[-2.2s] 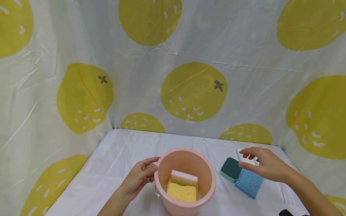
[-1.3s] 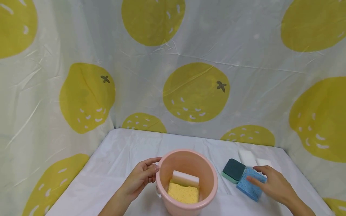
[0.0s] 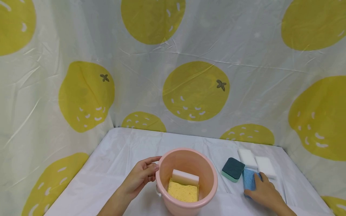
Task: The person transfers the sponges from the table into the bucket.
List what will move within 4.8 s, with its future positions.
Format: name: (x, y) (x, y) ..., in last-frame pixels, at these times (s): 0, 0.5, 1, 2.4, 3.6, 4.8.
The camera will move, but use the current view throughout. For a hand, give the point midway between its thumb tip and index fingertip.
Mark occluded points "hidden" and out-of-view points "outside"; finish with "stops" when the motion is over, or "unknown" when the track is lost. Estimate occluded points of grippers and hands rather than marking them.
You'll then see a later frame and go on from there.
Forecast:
blue sponge: (251, 182) (253, 183) (256, 184) (253, 165) (211, 152) (186, 167)
right hand: (255, 185) (258, 187) (265, 189) (258, 166) (214, 153) (190, 167)

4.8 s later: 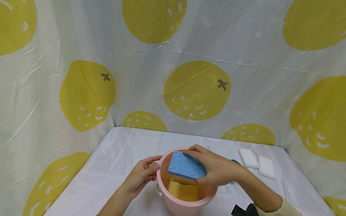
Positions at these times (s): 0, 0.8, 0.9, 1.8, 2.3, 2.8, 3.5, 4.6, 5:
blue sponge: (187, 166) (184, 188) stops
right hand: (190, 167) (196, 165) (198, 164) (219, 160) (228, 159) (236, 159) (240, 160) (237, 165) (237, 168)

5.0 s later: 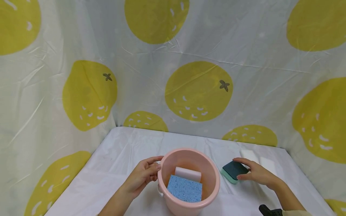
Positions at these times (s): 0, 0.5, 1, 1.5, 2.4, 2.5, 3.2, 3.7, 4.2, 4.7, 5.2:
green scouring sponge: (235, 172) (233, 172) (233, 172) (234, 169) (239, 163) (239, 162) (237, 156) (229, 152) (219, 152) (205, 157) (193, 163)
right hand: (239, 169) (237, 173) (237, 173) (237, 169) (240, 164) (240, 163) (237, 155) (230, 152) (219, 152) (205, 158) (193, 164)

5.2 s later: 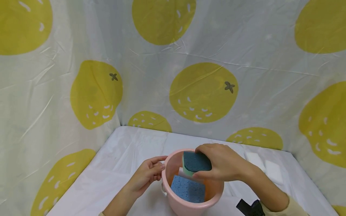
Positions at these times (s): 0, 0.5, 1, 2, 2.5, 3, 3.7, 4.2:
green scouring sponge: (197, 164) (193, 168) (186, 190) stops
right hand: (197, 165) (193, 171) (194, 160) (212, 162) (223, 161) (231, 162) (248, 157) (260, 157)

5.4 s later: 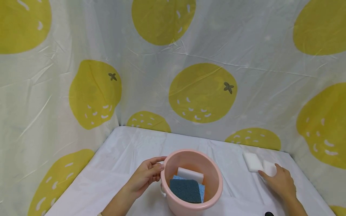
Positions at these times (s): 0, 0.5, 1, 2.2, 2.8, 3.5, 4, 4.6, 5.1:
white sponge: (271, 170) (273, 171) (274, 171) (268, 159) (262, 156) (248, 151) (240, 151) (226, 152) (215, 155)
right hand: (273, 169) (276, 176) (281, 176) (277, 162) (270, 158) (252, 154) (243, 153) (230, 153) (219, 156)

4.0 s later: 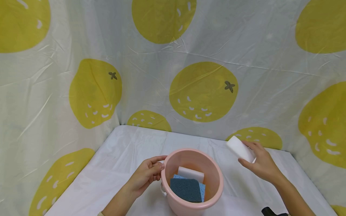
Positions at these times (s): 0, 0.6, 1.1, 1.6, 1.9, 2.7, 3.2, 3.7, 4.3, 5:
white sponge: (241, 150) (227, 152) (215, 155) (202, 158) (198, 160) (192, 174) stops
right hand: (244, 152) (231, 153) (220, 155) (205, 159) (202, 161) (206, 161) (216, 158) (227, 154) (238, 151) (247, 151)

